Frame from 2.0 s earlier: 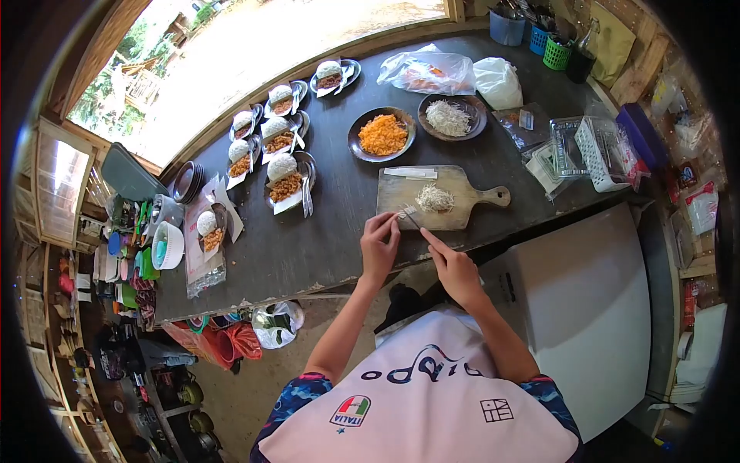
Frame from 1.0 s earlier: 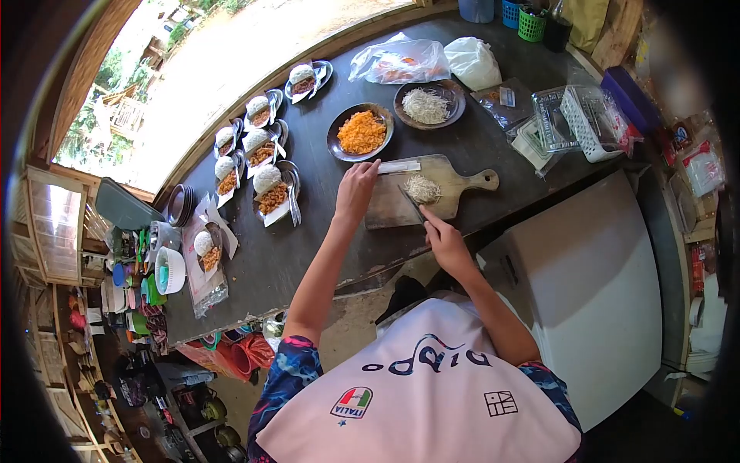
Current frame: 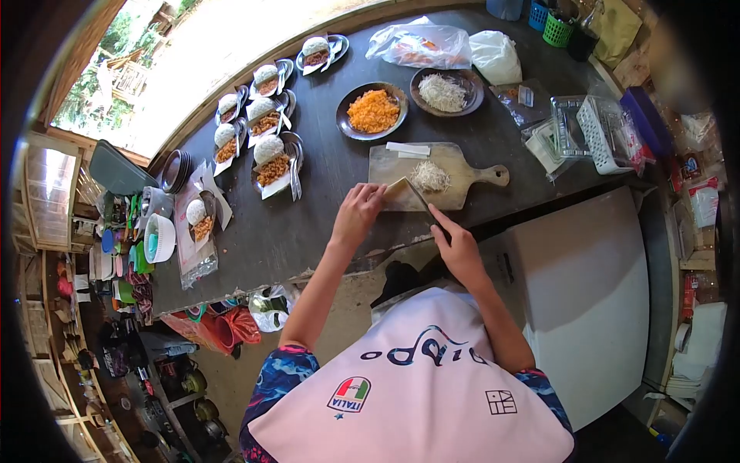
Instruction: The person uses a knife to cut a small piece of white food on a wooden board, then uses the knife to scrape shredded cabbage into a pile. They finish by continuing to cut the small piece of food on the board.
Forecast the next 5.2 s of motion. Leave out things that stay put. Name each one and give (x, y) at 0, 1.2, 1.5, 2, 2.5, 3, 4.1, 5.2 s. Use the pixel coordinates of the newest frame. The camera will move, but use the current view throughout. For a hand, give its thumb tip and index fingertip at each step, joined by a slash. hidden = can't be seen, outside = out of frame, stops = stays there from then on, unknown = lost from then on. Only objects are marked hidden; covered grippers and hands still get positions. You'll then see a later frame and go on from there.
small kitchen knife: (422, 201) (417, 204) (416, 205) (409, 194) (409, 196) (412, 201) stops
strip of white food: (392, 186) (387, 202) stops
left hand: (379, 203)/(385, 185) (398, 215)/(403, 194) (400, 216)/(403, 193) (411, 219)/(403, 194) stops
right hand: (434, 228)/(432, 204) (432, 237)/(424, 212) (429, 240)/(421, 215) (425, 226)/(416, 202) (425, 228)/(416, 204) (428, 232)/(419, 208) stops

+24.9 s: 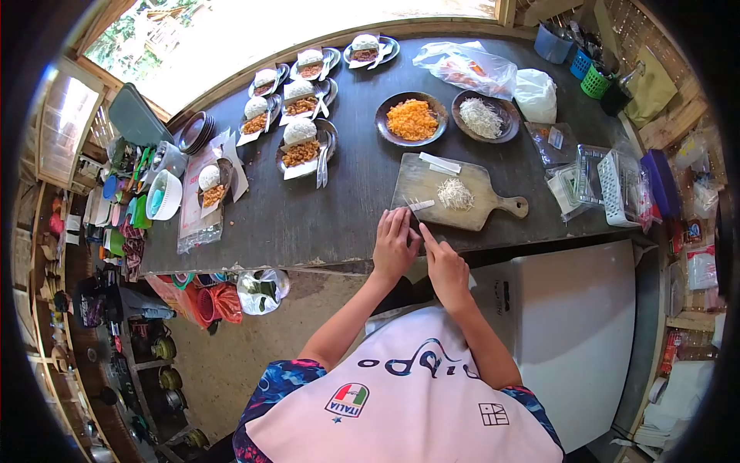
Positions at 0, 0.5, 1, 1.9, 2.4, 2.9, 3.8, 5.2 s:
small kitchen knife: (416, 218) (438, 208) (436, 221) (441, 227) (432, 223) stops
right hand: (426, 248)/(422, 224) (445, 237)/(445, 216) (444, 246)/(446, 221) (449, 248)/(455, 237) (445, 245)/(446, 231) (449, 250)/(446, 234) (444, 245)/(442, 232) (445, 243)/(443, 233)

